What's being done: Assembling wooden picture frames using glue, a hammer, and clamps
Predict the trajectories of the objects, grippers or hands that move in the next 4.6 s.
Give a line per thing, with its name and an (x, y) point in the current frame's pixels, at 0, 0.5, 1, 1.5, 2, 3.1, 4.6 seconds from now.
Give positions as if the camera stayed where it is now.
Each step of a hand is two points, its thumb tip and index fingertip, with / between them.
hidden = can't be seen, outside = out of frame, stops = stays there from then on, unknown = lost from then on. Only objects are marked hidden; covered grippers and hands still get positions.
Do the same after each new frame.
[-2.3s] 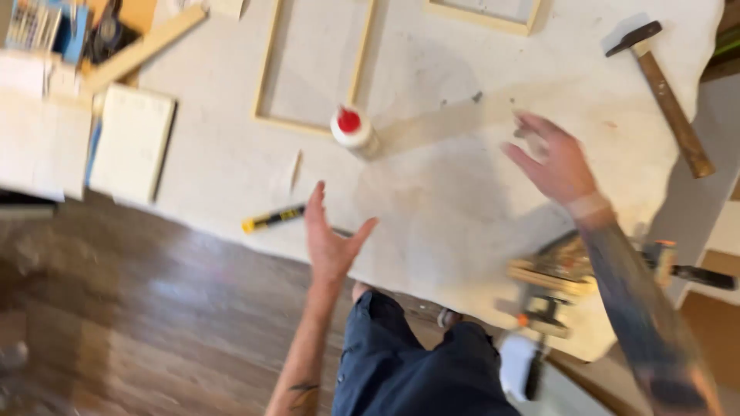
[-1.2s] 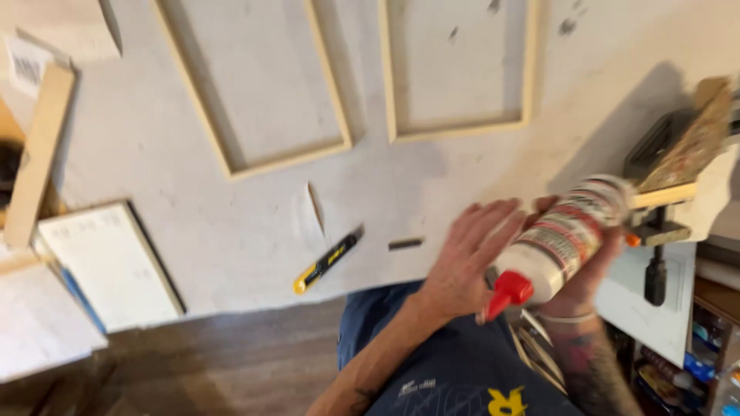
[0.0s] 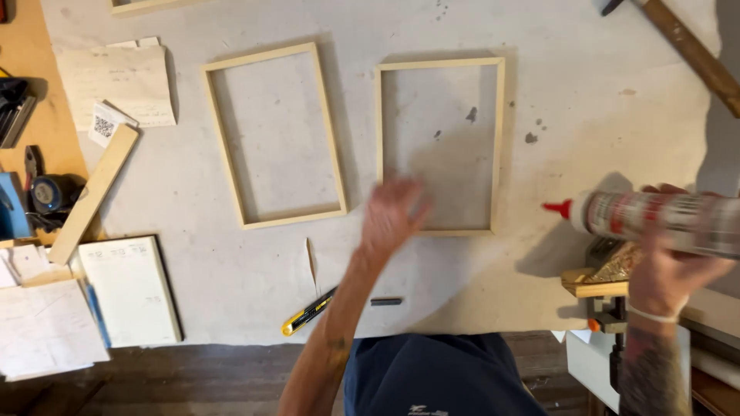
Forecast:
white glue bottle with red nozzle: (659, 222) (686, 222) (681, 172) (671, 146) (668, 58) (615, 240) (586, 241)
rectangular light wooden frame: (439, 147) (439, 151) (440, 148) (445, 122) stops
left hand: (429, 199)/(423, 182) (383, 85)/(380, 67) (376, 91)/(374, 88) (409, 94)/(402, 86) (474, 102)/(475, 80) unknown
right hand: (656, 204)/(706, 193) outside/(713, 191) (706, 183)/(707, 144) (690, 171)/(701, 125) (605, 62)/(677, 20) (584, 242)/(621, 234) (595, 242)/(621, 240)

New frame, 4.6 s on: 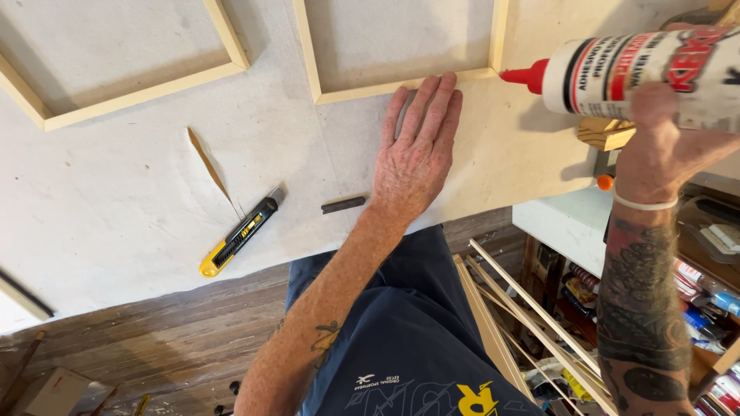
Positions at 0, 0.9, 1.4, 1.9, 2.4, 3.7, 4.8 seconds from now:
white glue bottle with red nozzle: (653, 75) (608, 274) (684, 413) outside (586, 401) (540, 406) (734, 276)
left hand: (441, 126)/(457, 92) outside outside outside outside outside (278, 346)/(279, 360)
right hand: (658, 76)/(729, 62) (697, 272)/(604, 246) outside/(662, 346) outside/(627, 380) outside/(566, 362) (587, 411)/(522, 378) (654, 249)/outside

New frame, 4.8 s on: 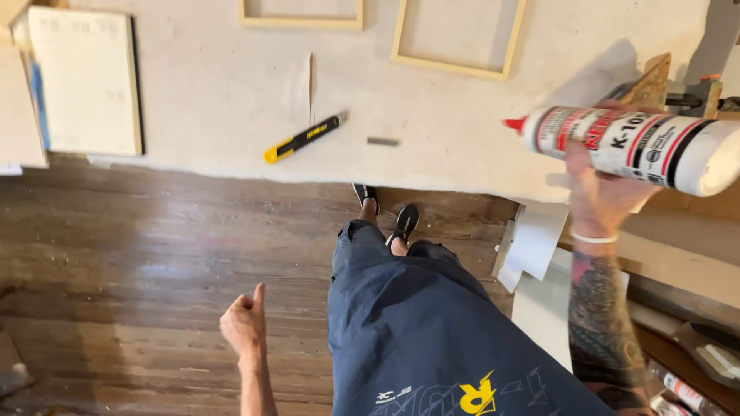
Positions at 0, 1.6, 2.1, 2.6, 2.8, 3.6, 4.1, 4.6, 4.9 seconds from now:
white glue bottle with red nozzle: (630, 144) (636, 91) (628, 151) (597, 83) (612, 105) (605, 77) outside outside outside
left hand: (261, 289)/(254, 307) (456, 88)/(468, 65) (452, 84)/(469, 62) (453, 83)/(470, 63) (453, 85)/(470, 64) (456, 91)/(473, 68) (380, 66)/(378, 66) (412, 29)/outside (426, 44)/(387, 6)
right hand: (583, 138)/(667, 120) (643, 107)/(676, 88) (647, 182)/(651, 177) (600, 94)/(627, 80) (615, 111)/(636, 100) (615, 81)/(625, 62) (488, 8)/outside outside outside

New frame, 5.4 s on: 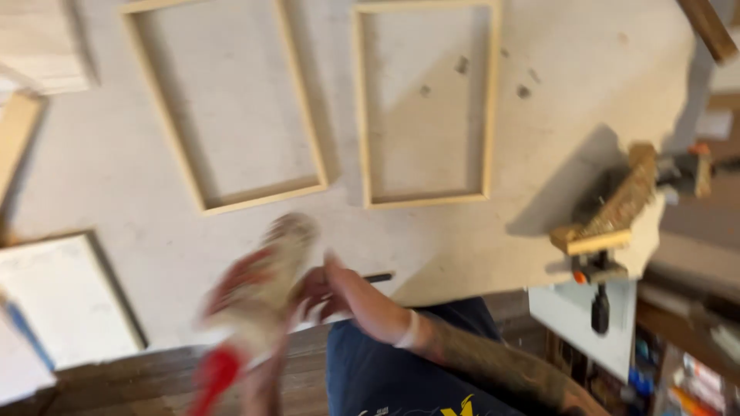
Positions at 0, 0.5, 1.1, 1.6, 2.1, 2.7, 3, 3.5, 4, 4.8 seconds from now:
white glue bottle with red nozzle: (262, 295) (169, 295) (165, 287) stops
left hand: (297, 302)/(235, 255) (184, 294)/(144, 292) (320, 291)/(291, 288) (427, 220)/(433, 203) (425, 219)/(431, 202) (423, 217)/(430, 202) (424, 217)/(433, 199) (443, 205)/(458, 197) (469, 204)/(480, 194) (450, 100)/(449, 71)
right hand: (334, 263)/(303, 264) (473, 223)/(489, 189) (478, 227)/(487, 199) (476, 217)/(482, 189) (475, 214)/(481, 188) (478, 213)/(481, 189) (482, 212)/(482, 187) (487, 212)/(485, 193) (513, 184)/(509, 161) (514, 15)/outside

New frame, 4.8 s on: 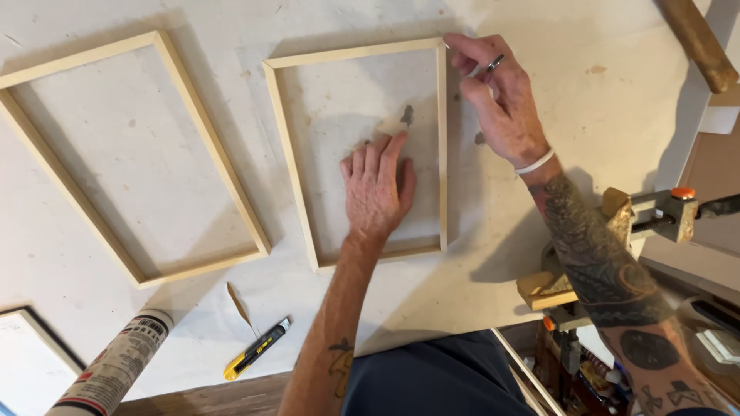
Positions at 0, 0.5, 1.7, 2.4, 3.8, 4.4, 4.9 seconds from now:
rectangular light wooden frame: (364, 153) (364, 153) (364, 153) (409, 137) (413, 129) (413, 128) (404, 131)
left hand: (405, 159)/(400, 131) (402, 156)/(401, 130) (301, 196)/(287, 178) (272, 119)/(248, 95) (277, 119)/(223, 83) (279, 118)/(222, 83) (290, 119)/(250, 58)
right hand: (469, 78)/(447, 36) (453, 81)/(436, 34) (289, 103)/(256, 59) (276, 50)/(281, 45) (295, 76)/(260, 57) (297, 82)/(271, 66) (349, 118)/(322, 98)

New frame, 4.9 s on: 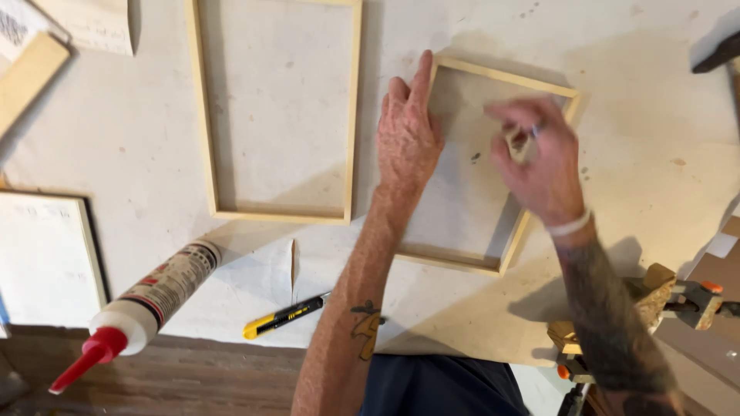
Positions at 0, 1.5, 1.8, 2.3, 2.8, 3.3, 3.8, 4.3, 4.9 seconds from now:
rectangular light wooden frame: (480, 164) (464, 199) (457, 205) (460, 217) (493, 264) (502, 271) (506, 269) (548, 258) (468, 211)
left hand: (422, 115)/(425, 54) (386, 256)/(366, 223) (377, 263)/(364, 226) (376, 275)/(372, 246) (431, 332)/(440, 303) (442, 338)/(450, 311) (444, 340)/(450, 310) (508, 342)/(513, 317) (375, 293)/(370, 254)
right hand: (500, 131)/(491, 106) (381, 291)/(380, 255) (391, 296)/(378, 264) (403, 271)/(411, 248) (442, 371)/(465, 350) (447, 377)/(471, 345) (459, 389)/(483, 365) (545, 412)/(593, 410) (539, 281)/(571, 252)

